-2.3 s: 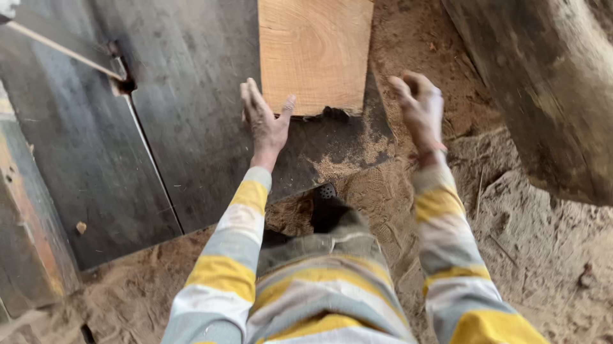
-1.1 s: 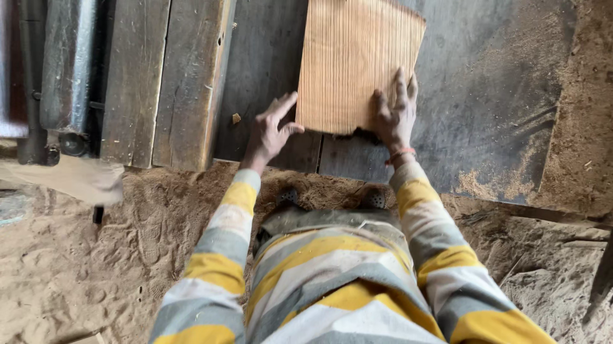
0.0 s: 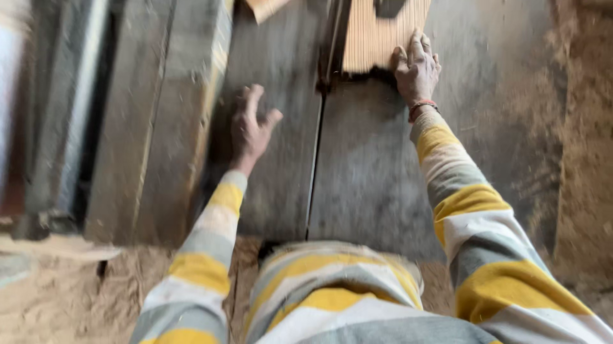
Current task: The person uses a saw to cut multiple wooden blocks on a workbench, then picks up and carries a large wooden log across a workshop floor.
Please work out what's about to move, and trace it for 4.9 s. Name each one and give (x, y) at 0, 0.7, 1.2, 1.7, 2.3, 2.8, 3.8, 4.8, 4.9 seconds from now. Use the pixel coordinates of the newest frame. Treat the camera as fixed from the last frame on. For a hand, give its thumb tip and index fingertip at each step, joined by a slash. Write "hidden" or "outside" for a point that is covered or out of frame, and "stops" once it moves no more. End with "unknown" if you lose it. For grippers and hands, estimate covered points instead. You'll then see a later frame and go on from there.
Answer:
orange wood slab with dark ragged end: (383, 33) (407, 66) (422, 84) (439, 104) (327, 171) (325, 129) (498, 80) stops
narrow orange wood strip: (266, 8) (266, 8) (266, 8) (266, 8) (266, 8) (266, 8) (266, 8) (343, 124) (344, 104)
left hand: (279, 108)/(257, 83) (308, 194)/(299, 174) (310, 196)/(303, 177) (330, 200)/(314, 178) (320, 278)/(290, 224) (302, 201)/(284, 159) (271, 69)/(251, 49) (290, 126)/(276, 104) (295, 110)/(280, 87)
right hand: (399, 49)/(418, 28) (445, 58)/(456, 55) unknown

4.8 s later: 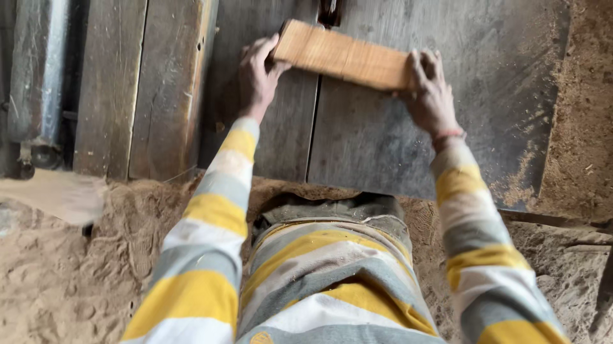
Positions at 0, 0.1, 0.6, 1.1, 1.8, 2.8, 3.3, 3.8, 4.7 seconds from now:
orange wood slab with dark ragged end: (503, 18) (503, 18) (503, 18) (503, 18) (503, 18) (503, 18) (385, 86) (351, 29) (337, 57)
narrow orange wood strip: (345, 57) (348, 39) (385, 6) (328, 56) (385, 24) outside hidden hidden hidden
left hand: (289, 63)/(275, 36) (294, 46)/(279, 18) outside (299, 66)/(275, 27) (280, 16)/outside outside (303, 92)/(288, 62) (299, 35)/(284, 24) (301, 69)/(291, 55)
right hand: (394, 97)/(413, 52) (398, 77)/(417, 31) (408, 37)/outside (357, 80)/(385, 37) (390, 42)/(411, 8) outside (413, 130)/(437, 93) (381, 69)/(405, 18) (363, 90)/(386, 47)

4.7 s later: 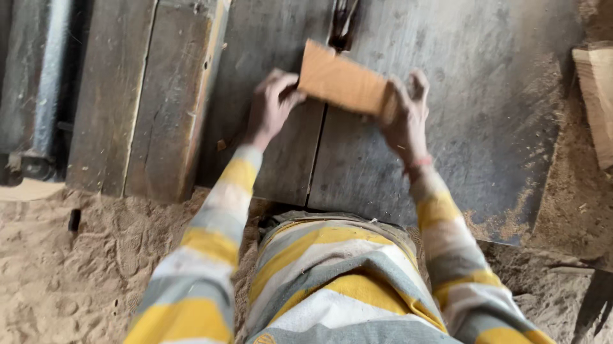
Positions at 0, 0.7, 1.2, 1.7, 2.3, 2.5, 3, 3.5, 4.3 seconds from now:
orange wood slab with dark ragged end: (345, 83) (405, 31) (340, 55) outside hidden hidden hidden hidden hidden
thick tan wood strip: (598, 105) (598, 105) (598, 105) (598, 105) (593, 94) (583, 82) (354, 108) (362, 43) (440, 101)
left hand: (307, 92)/(298, 77) (288, 12)/(276, 7) (314, 66)/(300, 43) outside (306, 107)/(301, 101) (311, 108)/(306, 100) (308, 114)/(298, 86) (302, 45)/(293, 30) (274, 61)/(263, 49)
right hand: (368, 116)/(395, 77) (408, 71)/(433, 34) (364, 86)/(383, 51) (412, 30)/(437, 6) (582, 119)/outside (561, 124)/outside (375, 138)/(403, 84) (389, 81)/(420, 31) (472, 123)/(490, 85)

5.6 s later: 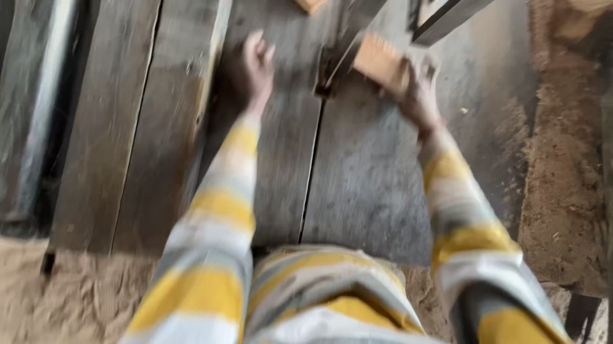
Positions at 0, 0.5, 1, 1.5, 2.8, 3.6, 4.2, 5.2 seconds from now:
thick tan wood strip: (381, 63) (324, 107) (328, 70) hidden hidden hidden hidden hidden
squarish orange wood slab: hidden hidden hidden hidden (461, 205) (349, 165) (358, 63) (337, 160)
left hand: (270, 45)/(260, 36) (303, 126)/(291, 97) (304, 83)/(281, 49) (282, 119)/(275, 113) (354, 214)/(333, 171) (294, 204)/(284, 164) (301, 109)/(287, 72) (301, 209)/(293, 174)
right hand: (380, 92)/(407, 53) (337, 132)/(356, 103) (349, 97)/(369, 63) (427, 113)/(422, 111) (420, 235)/(424, 246) (357, 171)/(381, 148) (377, 81)/(392, 62) (343, 170)/(364, 148)

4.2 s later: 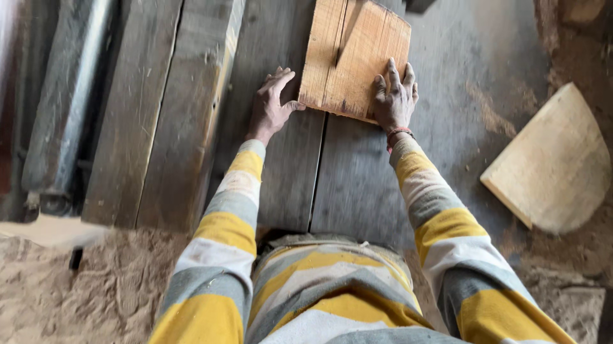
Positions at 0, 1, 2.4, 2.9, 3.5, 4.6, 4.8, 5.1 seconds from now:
squarish orange wood slab: (354, 57) (334, 146) (353, 63) (353, 63) (353, 63) (353, 63) (497, 65) (397, 138)
narrow orange wood strip: hidden hidden (407, 137) (347, 99) (387, 67) (380, 17) (380, 17) hidden
left hand: (305, 107)/(290, 73) (305, 202)/(297, 168) (309, 156)/(293, 126) (306, 102)/(289, 76) (295, 58)/(278, 35) (290, 63)/(271, 39) (283, 99)/(267, 76) (311, 158)/(296, 124)
right hand: (378, 79)/(391, 61) (347, 164)/(366, 143) (395, 183)/(433, 159) (378, 130)/(400, 95) (394, 97)/(420, 69) (425, 68)/(471, 48) (450, 92)/(517, 75) (386, 177)/(424, 125)

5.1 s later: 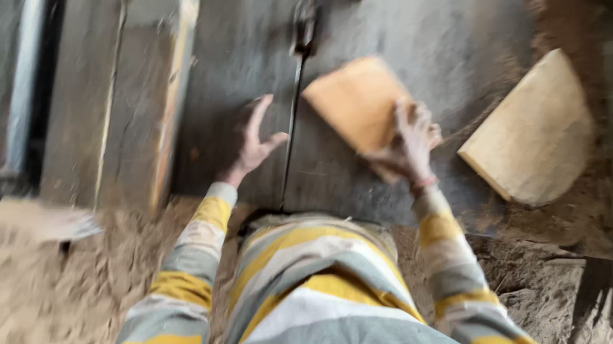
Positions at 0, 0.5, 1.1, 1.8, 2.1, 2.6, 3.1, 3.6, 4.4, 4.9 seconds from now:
squarish orange wood slab: (362, 110) (311, 116) (326, 38) (341, 110) (305, 88) (314, 43) outside hidden hidden hidden
pale quarter-round wood slab: (532, 134) (532, 134) (532, 134) (532, 134) (532, 134) (532, 134) (532, 134) (531, 137) (324, 128) (332, 93)
left hand: (283, 135)/(266, 99) (272, 135)/(260, 103) (279, 66)/(251, 21) (282, 134)/(266, 88) (281, 127)/(265, 87) (284, 80)/(265, 36) (260, 32)/(236, 12) (344, 153)/(340, 128) (277, 196)/(265, 160) (282, 157)/(274, 117)
right hand: (365, 154)/(404, 99) (358, 160)/(367, 84) (364, 95)/(372, 19) (356, 157)/(374, 88) (330, 140)/(349, 73) (341, 95)/(356, 38) (381, 39)/(402, 19) (554, 140)/(611, 160) (352, 143)/(388, 116) (364, 103)/(396, 80)

